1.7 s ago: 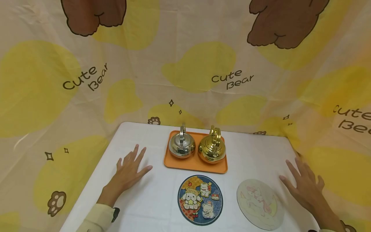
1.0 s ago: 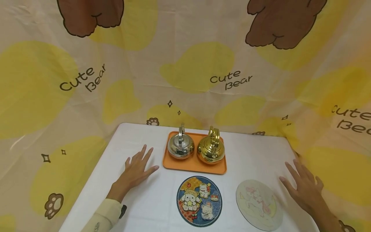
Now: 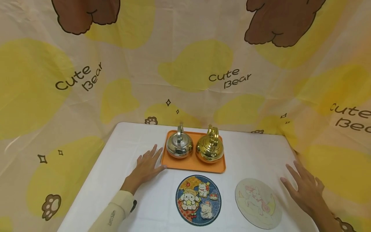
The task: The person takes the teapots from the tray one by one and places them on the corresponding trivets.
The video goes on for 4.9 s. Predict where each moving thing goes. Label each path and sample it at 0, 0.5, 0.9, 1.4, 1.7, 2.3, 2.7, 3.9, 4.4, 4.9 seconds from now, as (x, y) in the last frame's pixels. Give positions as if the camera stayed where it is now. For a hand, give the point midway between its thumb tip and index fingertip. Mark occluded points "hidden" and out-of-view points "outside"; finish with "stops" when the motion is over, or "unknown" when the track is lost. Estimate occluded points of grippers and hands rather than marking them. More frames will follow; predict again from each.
right hand: (283, 172) (283, 173) (283, 172) (277, 169) (274, 168) (267, 165) (262, 164) (233, 161) (225, 161) (216, 160)

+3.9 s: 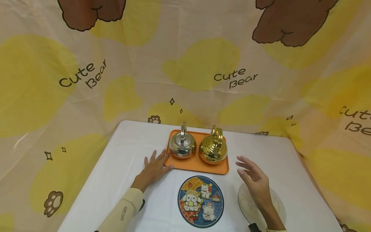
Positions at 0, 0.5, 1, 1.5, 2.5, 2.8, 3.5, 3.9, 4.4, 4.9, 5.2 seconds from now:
right hand: (237, 163) (229, 163) (220, 162) (209, 161) (190, 156) (187, 152) (184, 147) (181, 143) (179, 142) stops

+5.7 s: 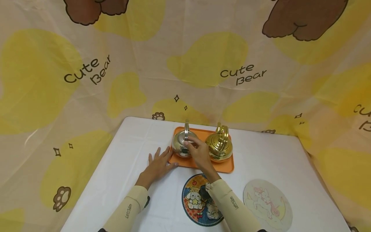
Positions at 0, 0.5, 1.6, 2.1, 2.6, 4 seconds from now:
silver teapot: (185, 143) (184, 145) (186, 150) (189, 155) (191, 160) (199, 178)
right hand: (182, 140) (181, 140) (185, 146) (188, 153) (192, 161) (201, 182)

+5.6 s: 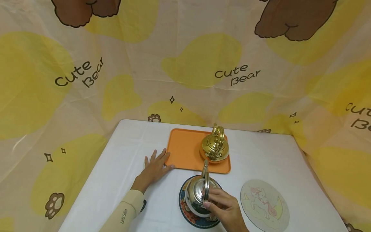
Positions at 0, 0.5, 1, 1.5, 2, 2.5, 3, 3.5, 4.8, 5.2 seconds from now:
right hand: (201, 199) (202, 202) (201, 205) (203, 203) (209, 193) (217, 178) (218, 167) (222, 158) (220, 148) (219, 146)

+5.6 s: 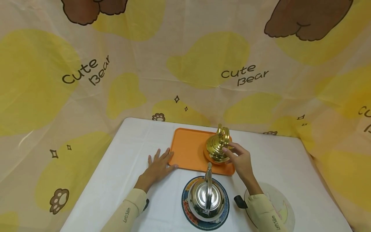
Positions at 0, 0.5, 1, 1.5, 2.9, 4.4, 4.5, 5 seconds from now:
gold teapot: (219, 148) (219, 148) (220, 150) (222, 153) (234, 155) (259, 176) (262, 178) (266, 183)
right hand: (221, 146) (222, 146) (223, 146) (225, 147) (242, 151) (277, 179) (279, 181) (286, 187)

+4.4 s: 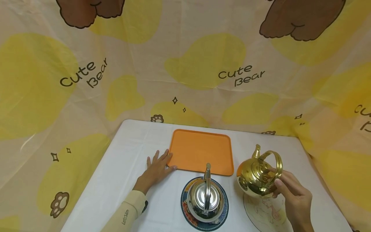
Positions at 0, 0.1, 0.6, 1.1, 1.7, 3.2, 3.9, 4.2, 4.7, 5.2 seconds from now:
gold teapot: (257, 176) (259, 178) (263, 182) (269, 188) (274, 193) (277, 203) stops
right hand: (274, 178) (276, 180) (283, 186) (289, 192) (295, 197) (296, 204) (294, 205) (292, 207) (291, 209) (301, 206)

